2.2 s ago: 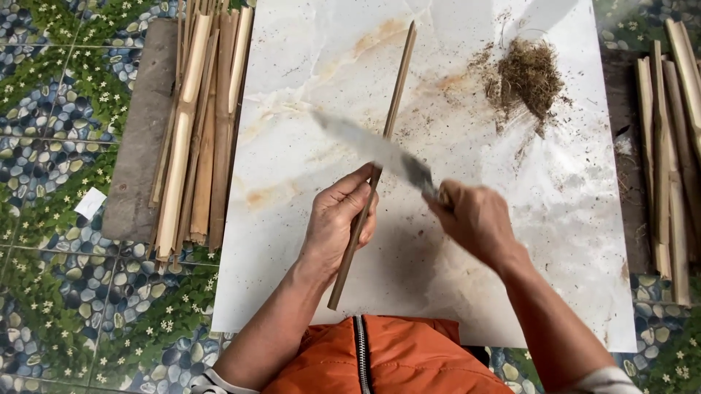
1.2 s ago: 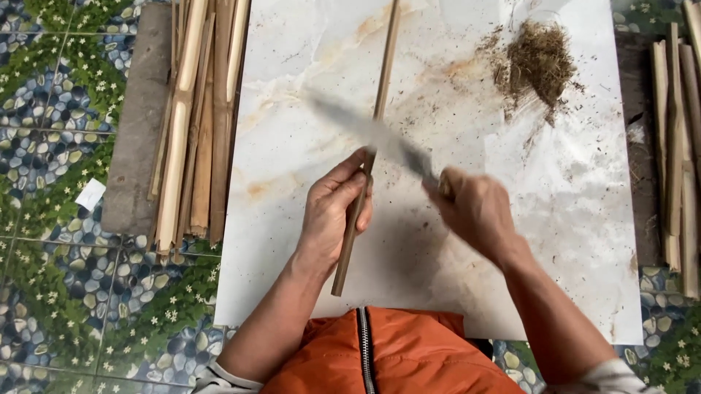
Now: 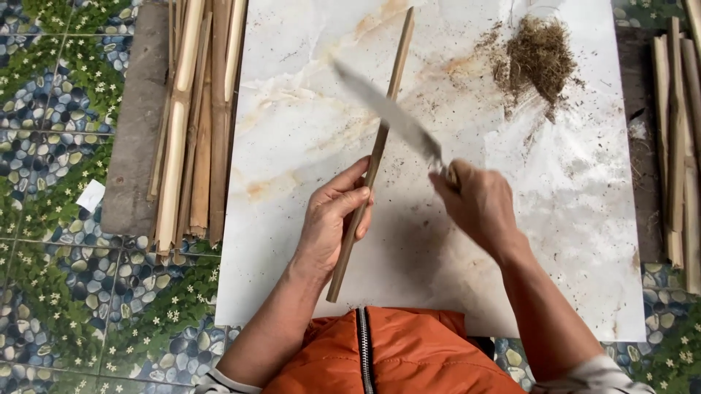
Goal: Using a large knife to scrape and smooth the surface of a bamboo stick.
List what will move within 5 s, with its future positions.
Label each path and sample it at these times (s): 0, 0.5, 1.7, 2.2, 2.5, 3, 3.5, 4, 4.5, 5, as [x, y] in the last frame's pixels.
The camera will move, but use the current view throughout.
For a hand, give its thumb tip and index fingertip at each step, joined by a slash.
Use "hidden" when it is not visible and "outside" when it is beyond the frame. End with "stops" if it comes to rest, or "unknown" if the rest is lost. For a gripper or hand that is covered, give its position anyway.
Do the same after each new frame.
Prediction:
thin bamboo stick: [377, 154] [383, 156] [385, 154] [377, 144] [382, 152] [381, 150] [384, 152] [378, 144] [378, 146] [380, 140]
large steel knife: [403, 125] [407, 110] [404, 119] [381, 173] [406, 115] [400, 131] [396, 158] [386, 181] [383, 192] [384, 193]
left hand: [366, 190]/[371, 161] [373, 197]/[378, 173] [373, 203]/[380, 171] [369, 199]/[372, 188] [371, 204]/[372, 173] [375, 203]/[377, 170] [378, 206]/[379, 181] [375, 206]/[373, 176] [371, 204]/[377, 186] [365, 196]/[375, 184]
right hand: [435, 185]/[453, 196] [440, 168]/[459, 179] [444, 175]/[453, 185] [437, 216]/[442, 218] [442, 176]/[454, 182] [437, 185]/[451, 194] [442, 210]/[447, 213] [438, 218]/[443, 226] [431, 235]/[443, 236] [430, 237]/[442, 241]

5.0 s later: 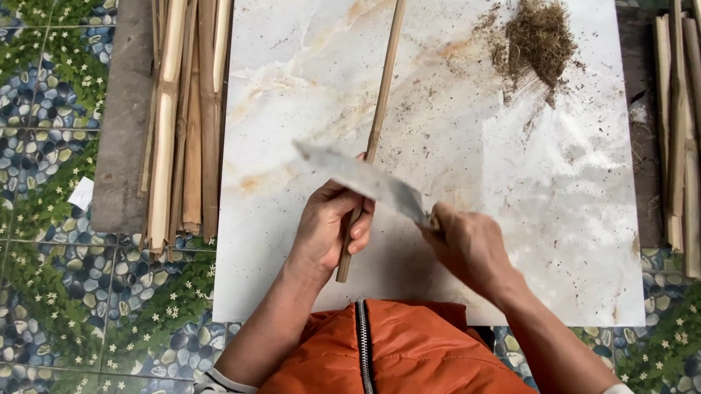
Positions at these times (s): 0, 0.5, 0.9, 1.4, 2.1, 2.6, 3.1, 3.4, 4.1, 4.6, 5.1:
thin bamboo stick: [377, 131] [373, 127] [385, 132] [359, 125] [371, 127] [370, 128] [363, 121] [382, 130] [369, 132] [366, 132] [374, 136]
large steel knife: [381, 186] [389, 151] [405, 109] [365, 177] [369, 192] [371, 173] [363, 137] [409, 96] [389, 145] [391, 130] [398, 116]
left hand: [362, 189]/[372, 177] [359, 183]/[367, 156] [366, 188]/[377, 163] [348, 182]/[355, 181] [355, 199]/[367, 188] [356, 192]/[368, 170] [349, 186]/[357, 157] [358, 196]/[366, 169] [351, 194]/[361, 169] [347, 194]/[359, 167] [351, 198]/[364, 171]
right hand: [429, 230]/[441, 234] [432, 204]/[450, 211] [437, 171]/[454, 183] [425, 219]/[434, 220] [421, 231]/[436, 232] [430, 215]/[442, 226] [418, 186]/[427, 187] [439, 160]/[448, 170] [433, 202]/[444, 208] [435, 190]/[445, 201] [439, 181]/[450, 191]

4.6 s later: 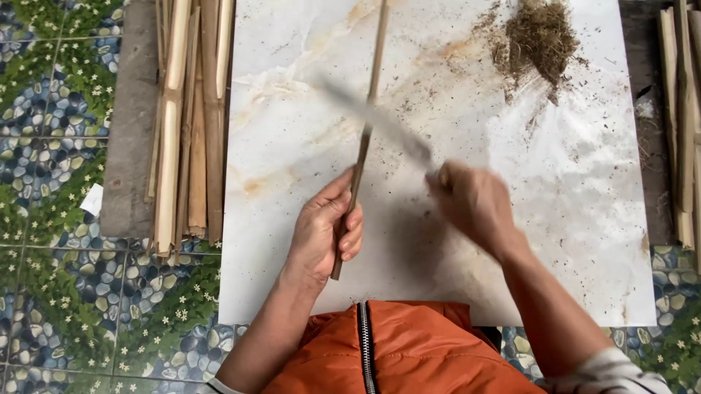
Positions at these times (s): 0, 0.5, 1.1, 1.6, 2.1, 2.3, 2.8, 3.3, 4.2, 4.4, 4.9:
thin bamboo stick: [366, 134] [374, 137] [369, 143] [374, 154] [372, 152] [367, 141] [376, 146] [382, 146] [382, 140] [384, 144] [385, 151]
large steel knife: [391, 130] [398, 117] [390, 143] [401, 117] [392, 133] [380, 163] [390, 128] [402, 110] [377, 157] [402, 108] [398, 120]
left hand: [348, 195]/[359, 168] [352, 199]/[365, 172] [353, 193]/[367, 165] [351, 201]/[368, 174] [355, 199]/[371, 175] [353, 196]/[363, 189] [357, 197]/[370, 178] [362, 204]/[373, 186] [363, 205]/[371, 185] stops
right hand: [436, 190]/[447, 200] [441, 180]/[452, 190] [434, 201]/[444, 209] [441, 177]/[451, 184] [442, 193]/[446, 197] [436, 213]/[440, 217] [437, 184]/[444, 193] [447, 173]/[454, 181] [439, 200]/[441, 208] [444, 173]/[454, 181] [444, 177]/[453, 184]

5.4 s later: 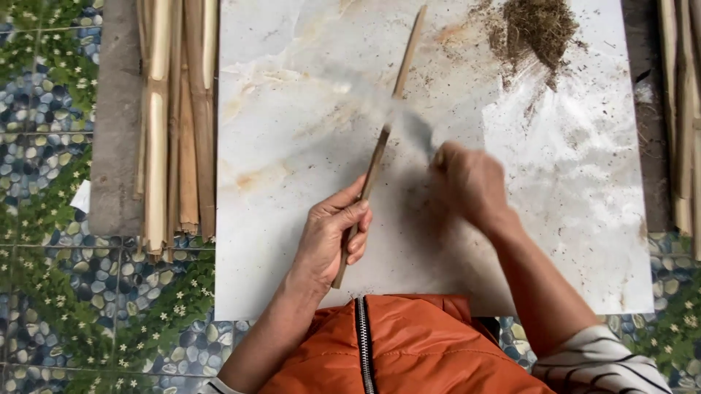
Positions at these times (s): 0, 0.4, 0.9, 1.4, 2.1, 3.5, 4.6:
thin bamboo stick: [380, 144] [378, 134] [381, 149] [383, 145] [376, 134] [365, 142] [381, 150]
large steel knife: [395, 114] [374, 164] [403, 107] [395, 111] [382, 152] [362, 147] [387, 127]
right hand: [441, 172]/[449, 179] [432, 209]/[438, 212] [442, 163]/[447, 167] [443, 174]/[452, 178] [440, 207]/[443, 214] [425, 190]/[432, 195] [435, 186]/[442, 192]

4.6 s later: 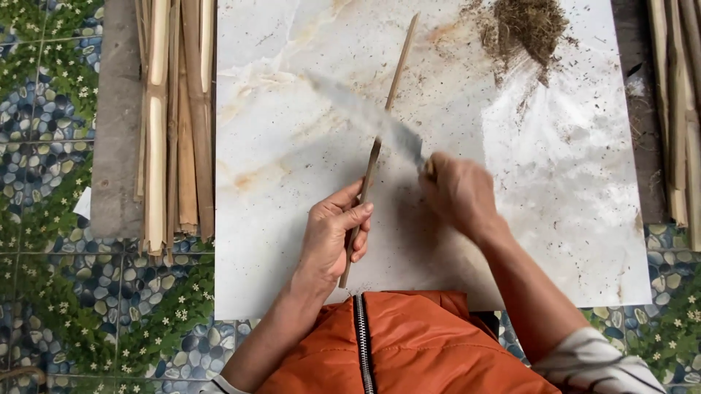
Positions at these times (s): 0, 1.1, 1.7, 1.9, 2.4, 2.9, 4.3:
thin bamboo stick: [376, 148] [357, 133] [360, 135] [345, 131] [365, 135] stops
large steel knife: [381, 126] [365, 163] [361, 178] [345, 165] [367, 168] stops
left hand: [371, 204]/[369, 180] [361, 198]/[352, 175] [364, 201]/[356, 182] [356, 197]/[346, 175] [366, 202]/[354, 176] [366, 199]/[353, 171] [366, 198]/[351, 170]
right hand: [431, 182]/[438, 189] [427, 207]/[432, 210] [423, 215]/[427, 219] [414, 203]/[421, 204] [424, 210]/[433, 215] [425, 208]/[431, 214] [420, 207]/[432, 212]

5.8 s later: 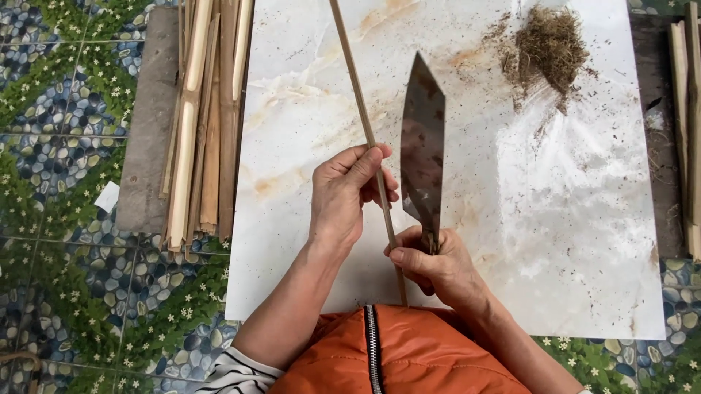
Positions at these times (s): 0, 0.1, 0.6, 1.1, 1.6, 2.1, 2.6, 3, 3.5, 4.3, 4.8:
thin bamboo stick: [369, 136] [372, 136] [376, 137] [369, 142] [375, 152] [376, 169] [359, 172] [370, 172] stops
large steel knife: [423, 164] [423, 164] [429, 166] [423, 159] [383, 200] [373, 202] [354, 181] [373, 197] [373, 195] [375, 165] [372, 185]
left hand: [379, 149]/[388, 152] [380, 150]/[390, 151] [376, 157]/[392, 151] [371, 160]/[384, 147] [368, 180]/[381, 155] [368, 191]/[380, 171] [365, 193]/[368, 195] [361, 194]/[372, 183] [363, 194]/[374, 180] [368, 194]/[377, 180] [363, 198]/[370, 194]
right hand: [387, 253]/[394, 256] [388, 252]/[395, 256] [394, 251]/[394, 255] [417, 240]/[406, 230] [430, 244]/[430, 234] [416, 250]/[432, 239] [411, 219]/[424, 225] [420, 238]/[440, 244] [420, 238]/[438, 247] [423, 213]/[436, 220] [423, 233]/[436, 234]

